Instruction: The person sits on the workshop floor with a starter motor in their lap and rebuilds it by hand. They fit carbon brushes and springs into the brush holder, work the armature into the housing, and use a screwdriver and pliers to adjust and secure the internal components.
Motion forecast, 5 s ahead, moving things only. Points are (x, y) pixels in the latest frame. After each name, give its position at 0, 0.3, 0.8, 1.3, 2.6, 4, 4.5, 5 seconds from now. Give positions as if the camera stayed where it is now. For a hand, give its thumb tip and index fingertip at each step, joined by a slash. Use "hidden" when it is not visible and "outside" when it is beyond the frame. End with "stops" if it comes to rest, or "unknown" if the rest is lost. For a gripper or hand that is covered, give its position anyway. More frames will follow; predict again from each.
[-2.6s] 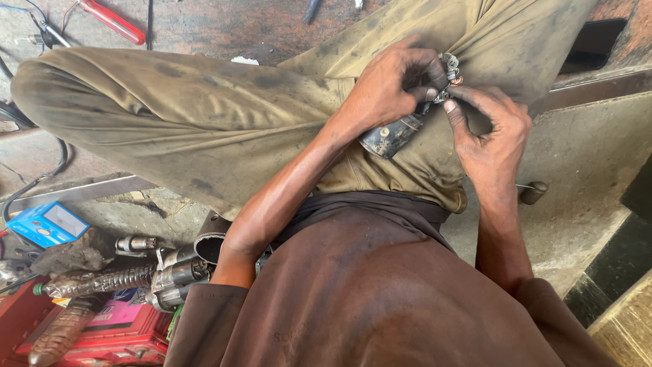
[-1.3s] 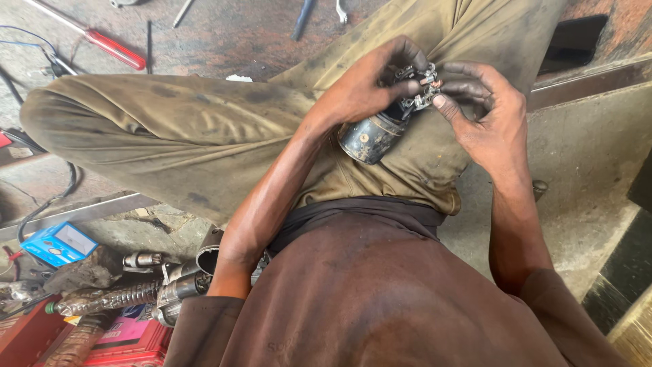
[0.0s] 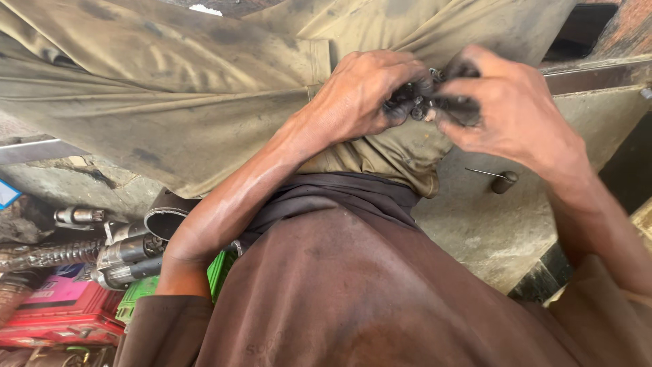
cylindrical starter motor housing: hidden hidden hidden hidden (363, 130) hidden hidden (335, 106)
metal brush holder plate: (427, 97) (419, 99) (431, 90) (430, 85) (427, 79) (426, 76) (425, 78) (432, 73)
left hand: (398, 115)/(422, 81) (402, 110)/(421, 76) (406, 107)/(415, 88) (401, 108)/(416, 90) (410, 71)/(432, 39) (399, 92)/(404, 61) (415, 104)/(409, 84) (432, 102)/(414, 79)
right hand: (441, 123)/(440, 94) (433, 122)/(437, 85) (430, 116)/(439, 99) (442, 110)/(438, 82) (408, 109)/(428, 89) (423, 105)/(450, 82) (420, 117)/(444, 89) (437, 93)/(464, 53)

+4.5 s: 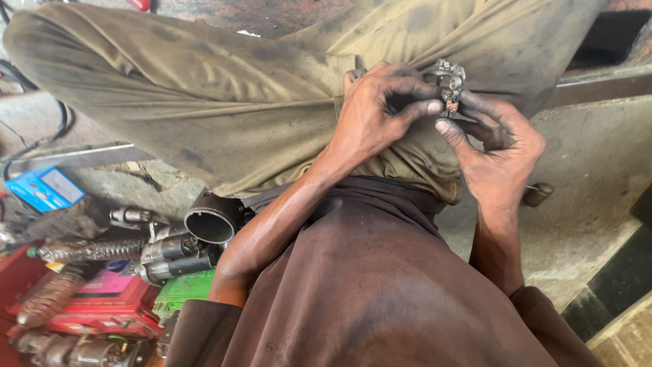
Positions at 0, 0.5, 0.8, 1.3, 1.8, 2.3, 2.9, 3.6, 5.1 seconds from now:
cylindrical starter motor housing: hidden (361, 115) (361, 113) (362, 110) (368, 108) (370, 107) (384, 108) (390, 103) (380, 120)
metal brush holder plate: (447, 86) (454, 81) (453, 84) (463, 84) (470, 91) (466, 107) (449, 127) (457, 139) (428, 149)
left hand: (438, 111)/(432, 92) (455, 109)/(437, 88) (440, 110)/(443, 83) (445, 125)/(457, 93) (453, 130)/(458, 99) (451, 144)/(450, 97) (424, 175)/(420, 139) (417, 170)/(439, 144) (419, 186)/(416, 151)
right hand: (443, 123)/(467, 96) (460, 99)/(485, 61) (462, 104)/(503, 55) (472, 105)/(512, 53) (468, 115)/(503, 61) (483, 117)/(498, 95) (461, 156)/(478, 142) (453, 165)/(470, 153) (438, 173)/(451, 153)

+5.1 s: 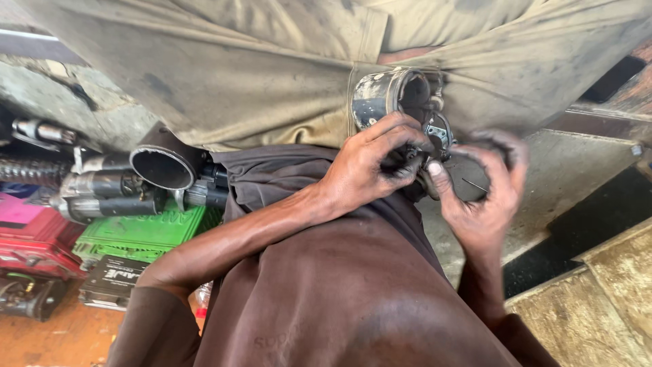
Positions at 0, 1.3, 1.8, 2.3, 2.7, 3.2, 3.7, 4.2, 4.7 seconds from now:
cylindrical starter motor housing: (392, 99) (385, 112) (386, 112) (388, 112) (381, 110) (385, 109) stops
metal brush holder plate: (432, 143) (402, 168) (398, 171) (400, 170) (388, 179) (387, 179) (390, 178) (386, 182) (384, 178)
left hand: (411, 177)/(423, 144) (382, 177)/(377, 160) (386, 177)/(382, 163) (386, 181)/(376, 163) (380, 173)/(380, 164) (379, 167)/(386, 161) (382, 167)/(387, 161) (378, 167)/(385, 160) (379, 164)/(376, 155)
right hand: (432, 168)/(453, 153) (403, 194)/(399, 171) (404, 194)/(401, 171) (402, 199)/(407, 170) (409, 183)/(403, 167) (423, 191)/(392, 155) (423, 169)/(386, 178) (413, 187)/(398, 157) (413, 182)/(382, 182)

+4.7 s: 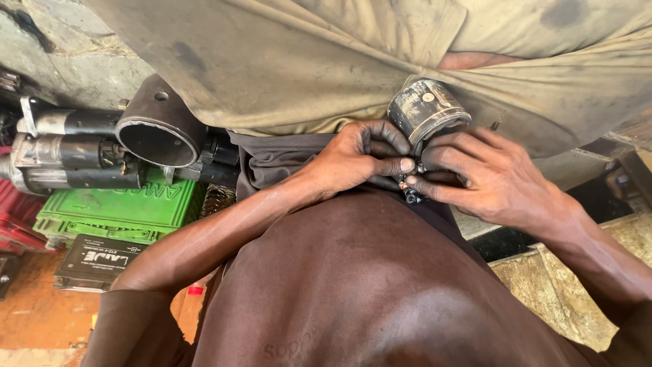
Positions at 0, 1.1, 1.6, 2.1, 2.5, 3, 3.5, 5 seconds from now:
cylindrical starter motor housing: (428, 112) (421, 109) (427, 99) (432, 98) (429, 95) (428, 97) (425, 97) (419, 97)
metal brush holder plate: (414, 181) (398, 173) (397, 141) (397, 133) (395, 134) (395, 139) (394, 145) (388, 147)
left hand: (408, 165)/(405, 154) (395, 158)/(399, 147) (399, 164)/(405, 120) (385, 148)/(410, 107) (394, 152)/(408, 108) (395, 125)/(397, 110) (392, 134)/(396, 115) (377, 142)/(382, 122)
right hand: (443, 190)/(415, 188) (407, 164)/(414, 157) (405, 146)/(424, 140) (401, 140)/(430, 134) (409, 134)/(429, 128) (408, 136)/(431, 133) (404, 141)/(424, 144) (399, 140)/(410, 132)

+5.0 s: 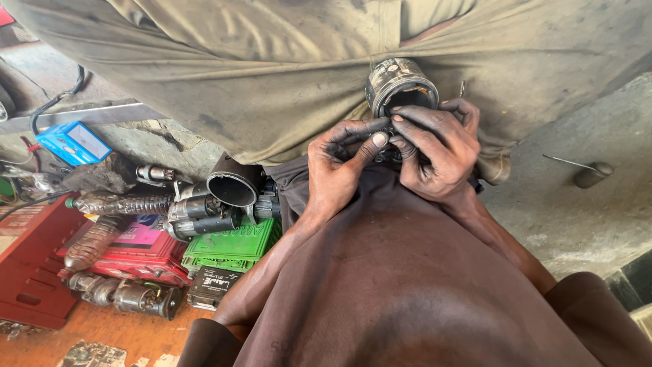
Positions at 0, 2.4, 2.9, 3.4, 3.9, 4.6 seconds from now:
metal brush holder plate: (390, 143) (414, 128) (404, 124) stops
long red-handled screwdriver: hidden (632, 43) (541, 192) (547, 185) (549, 179) (521, 188)
left hand: (382, 142)/(382, 123) (401, 124)/(403, 107) (385, 115)/(386, 96) stops
right hand: (396, 133)/(396, 121) outside (582, 250)/(593, 231) (591, 235)/(604, 216) (597, 250)/(605, 224) (554, 255)/(566, 239)

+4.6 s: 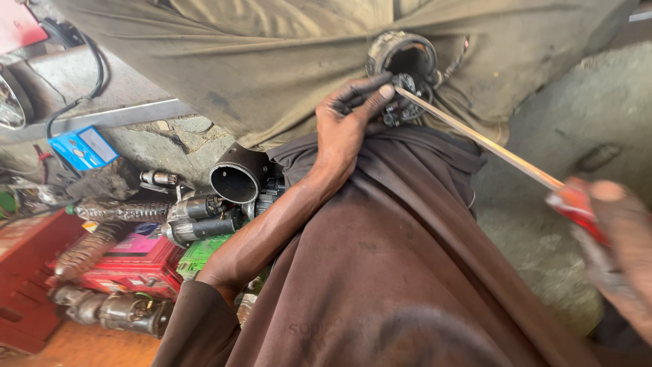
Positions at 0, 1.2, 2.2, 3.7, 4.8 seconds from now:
cylindrical starter motor housing: (402, 57) (402, 43) (404, 51) (404, 63) (399, 65)
metal brush holder plate: (403, 100) (399, 79) (404, 91) (400, 118) (395, 119)
long red-handled screwdriver: (525, 166) (510, 154) (634, 2) (540, 84) (540, 84)
left hand: (387, 91)/(388, 72) (380, 70)/(379, 55) (384, 93)/(380, 77) (396, 115)/(392, 95) (382, 116)/(380, 108)
right hand: (570, 232)/(579, 215) (541, 195)/(554, 154) (632, 148)/(649, 134) (419, 109)/(410, 95) (392, 119)/(400, 87)

